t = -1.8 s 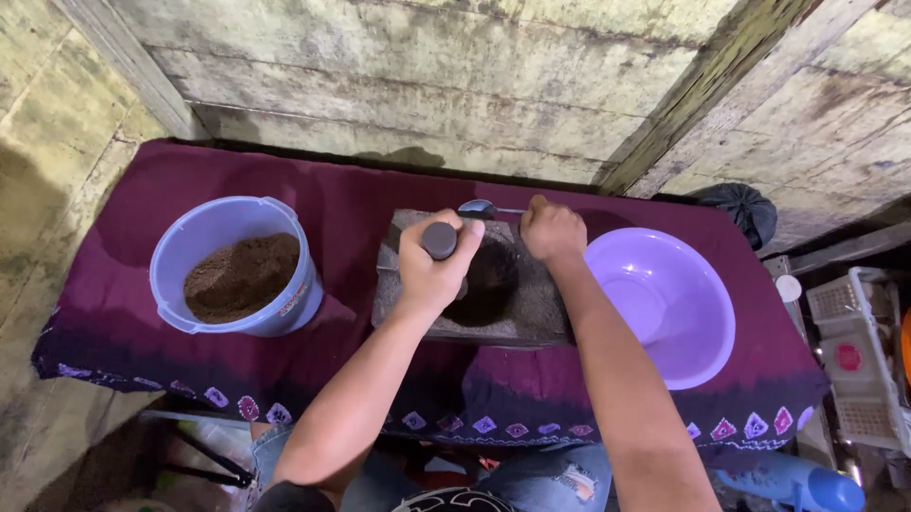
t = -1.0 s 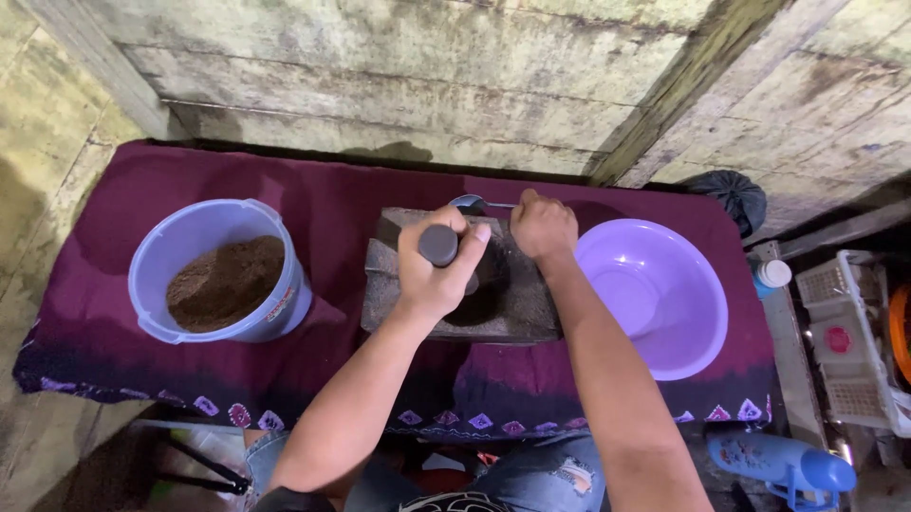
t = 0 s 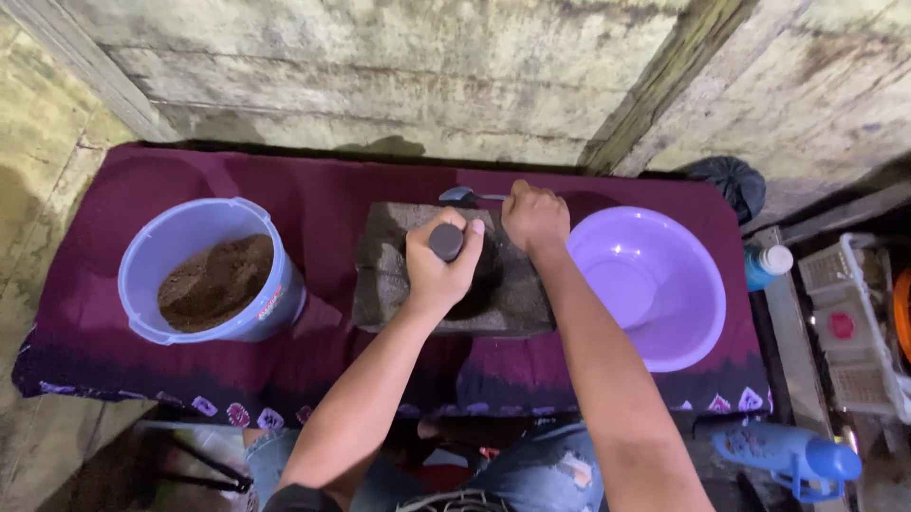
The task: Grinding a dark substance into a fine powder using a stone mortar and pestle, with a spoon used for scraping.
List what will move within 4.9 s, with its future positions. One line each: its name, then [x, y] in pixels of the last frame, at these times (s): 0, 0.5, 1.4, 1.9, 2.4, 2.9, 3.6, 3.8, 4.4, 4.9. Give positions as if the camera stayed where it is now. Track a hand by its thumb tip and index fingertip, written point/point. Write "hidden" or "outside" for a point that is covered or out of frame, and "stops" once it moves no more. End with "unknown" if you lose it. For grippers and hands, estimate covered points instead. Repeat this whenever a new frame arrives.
dark cylindrical pestle: [447, 246] [461, 237] [442, 225] [435, 224] [433, 242] [421, 250] [443, 251] [450, 236] [453, 258] [411, 254]
left hand: [473, 221]/[463, 250] [486, 218]/[478, 240] [472, 200]/[461, 225] [461, 203]/[451, 225] [458, 219]/[444, 242] [458, 218]/[440, 252] [482, 221]/[464, 249] [473, 216]/[462, 237] [483, 237]/[465, 261] [455, 223]/[432, 259]

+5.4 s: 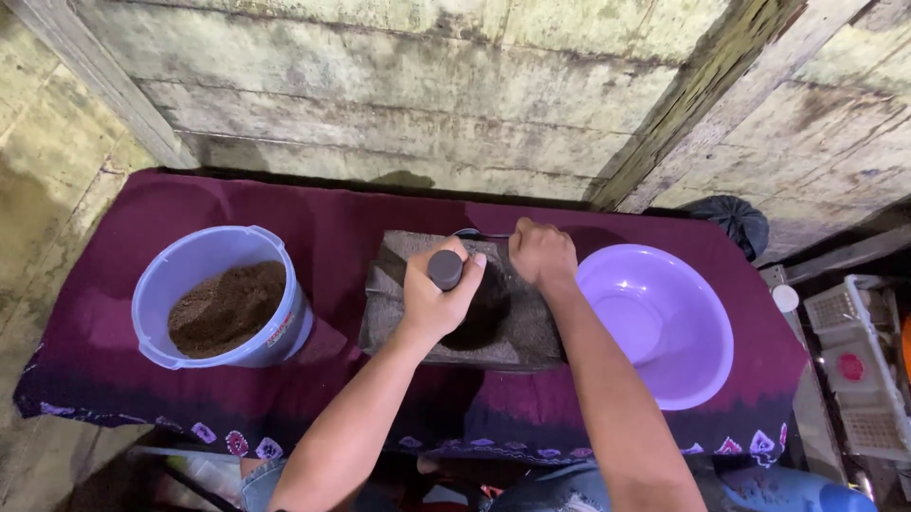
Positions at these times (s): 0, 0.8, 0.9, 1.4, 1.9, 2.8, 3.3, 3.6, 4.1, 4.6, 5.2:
dark cylindrical pestle: [446, 272] [459, 247] [461, 248] [453, 247] [457, 268] [462, 276] [464, 290] [435, 300] [440, 276] [458, 277] [430, 275]
left hand: [474, 255]/[458, 282] [491, 227]/[474, 260] [496, 224]/[474, 258] [480, 234]/[466, 255] [481, 251]/[468, 272] [489, 255]/[474, 279] [488, 267]/[472, 292] [480, 264]/[449, 303] [464, 256]/[452, 277] [483, 263]/[469, 284] [468, 251]/[453, 276]

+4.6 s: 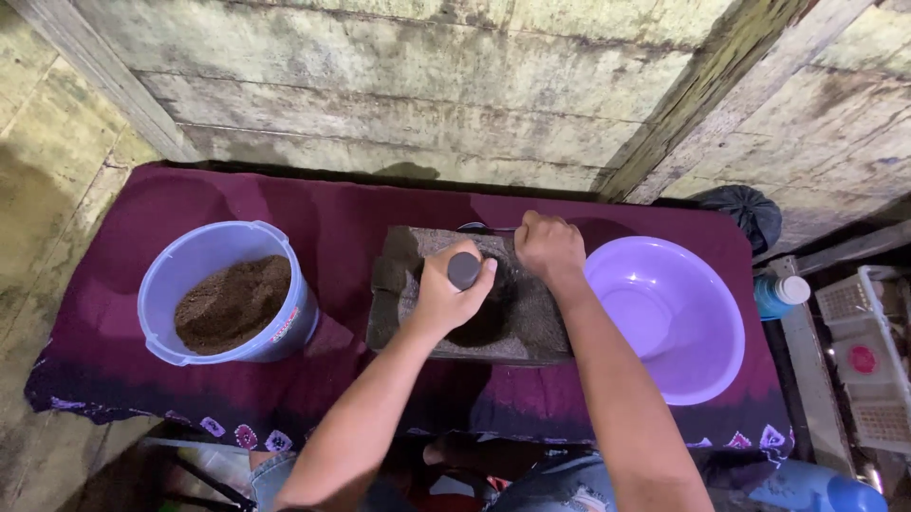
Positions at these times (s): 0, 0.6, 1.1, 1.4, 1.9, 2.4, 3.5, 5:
dark cylindrical pestle: [464, 273] [436, 272] [425, 269] [466, 281] [428, 261] [448, 277] [429, 284] [435, 275]
left hand: [490, 259]/[476, 280] [475, 247]/[459, 272] [469, 242]/[449, 271] [502, 266]/[484, 274] [491, 234]/[463, 273] [478, 250]/[466, 270] [481, 255]/[466, 281] [489, 250]/[468, 284]

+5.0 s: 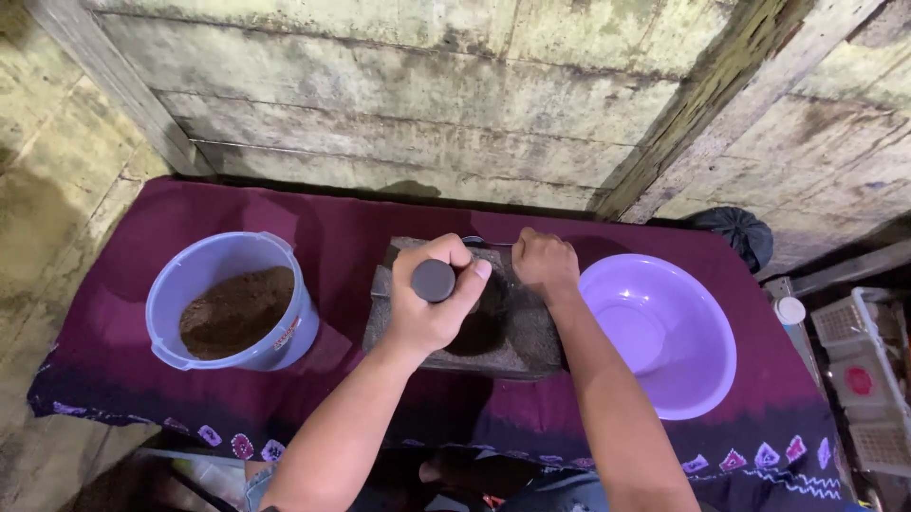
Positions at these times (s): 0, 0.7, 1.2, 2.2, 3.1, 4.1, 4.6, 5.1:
dark cylindrical pestle: [433, 282] [435, 264] [456, 263] [434, 285] [425, 216] [421, 245] stops
metal spoon: [500, 243] [501, 245] [501, 244] [501, 243] [517, 205] [516, 240] [511, 282] [494, 295]
left hand: [483, 259]/[463, 291] [479, 239]/[459, 271] [482, 242]/[469, 267] [475, 254]/[452, 288] [429, 148]/[420, 149] [402, 182]/[399, 190] [391, 188]/[375, 182] [392, 190]/[364, 191]
right hand: [522, 244]/[527, 250] [525, 243]/[529, 248] [524, 249]/[529, 254] [521, 244]/[525, 249] [539, 229]/[533, 216] [541, 255]/[528, 244] [525, 286]/[512, 279] [512, 296]/[489, 281]

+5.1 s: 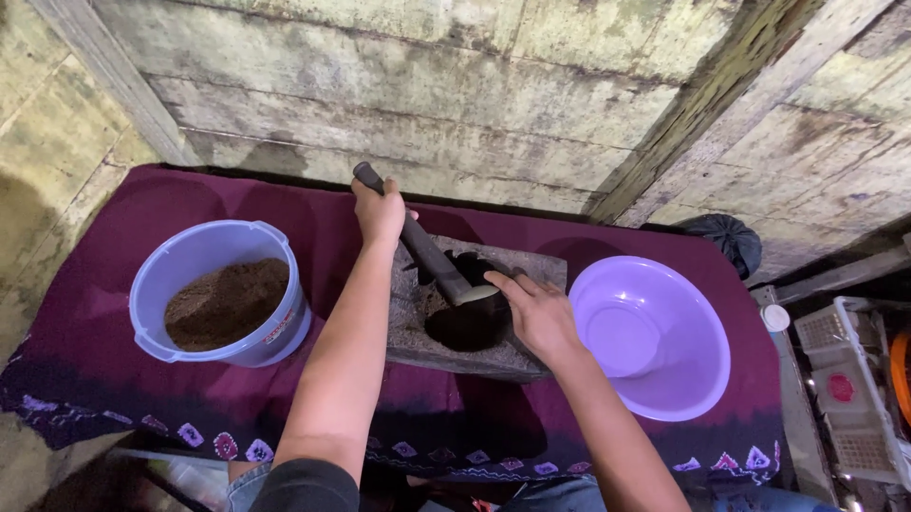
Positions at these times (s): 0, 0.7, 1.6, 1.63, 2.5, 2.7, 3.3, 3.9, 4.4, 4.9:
metal spoon: [492, 290] [493, 294] [497, 301] [498, 302] [495, 306] [497, 308] [496, 305] [493, 289] [484, 293] [483, 295]
left hand: [392, 180]/[361, 181] [390, 179]/[363, 178] [388, 182]/[366, 180] [388, 182]/[367, 179] [391, 179]/[365, 178] [389, 181]/[367, 179] [391, 181]/[365, 178] [369, 179]/[337, 185] [375, 180]/[345, 178] [374, 180]/[348, 178]
right hand: [511, 292]/[488, 276] [520, 298]/[492, 284] [504, 308]/[487, 286] [502, 308]/[487, 285] [490, 311]/[492, 296] [490, 315]/[492, 299] [493, 312]/[493, 297] [504, 300]/[495, 285] [497, 304]/[490, 295] [505, 307]/[483, 291]

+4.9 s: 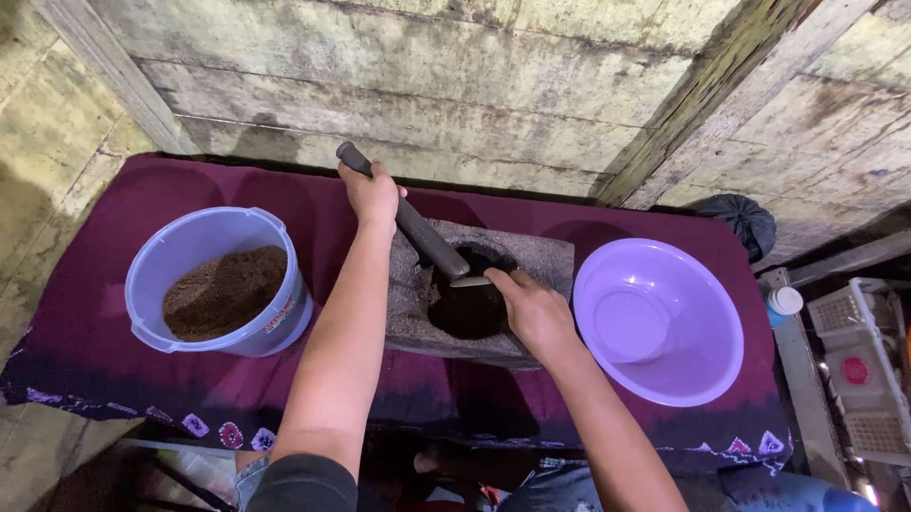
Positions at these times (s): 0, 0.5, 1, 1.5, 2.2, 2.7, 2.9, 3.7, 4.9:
dark cylindrical pestle: [404, 213] [405, 213] [404, 212] [404, 213] [404, 219] [406, 222] [407, 222] [406, 222] [401, 234]
metal spoon: [487, 280] [480, 284] [485, 282] [490, 281] [464, 270] [450, 272] [491, 275] [465, 277] [446, 279]
left hand: [373, 163]/[346, 162] [373, 162]/[345, 162] [374, 162]/[345, 162] [372, 162]/[344, 163] [396, 157]/[396, 152] [395, 159]/[391, 153] [394, 161]/[392, 153] [394, 161]/[388, 157] [401, 171]/[403, 176]
right hand: [510, 292]/[488, 275] [509, 291]/[478, 274] [510, 289]/[484, 276] [512, 290]/[492, 277] [478, 284]/[475, 292] [477, 265]/[474, 272] [514, 288]/[512, 299] [486, 281]/[478, 286] [476, 287]/[454, 275]

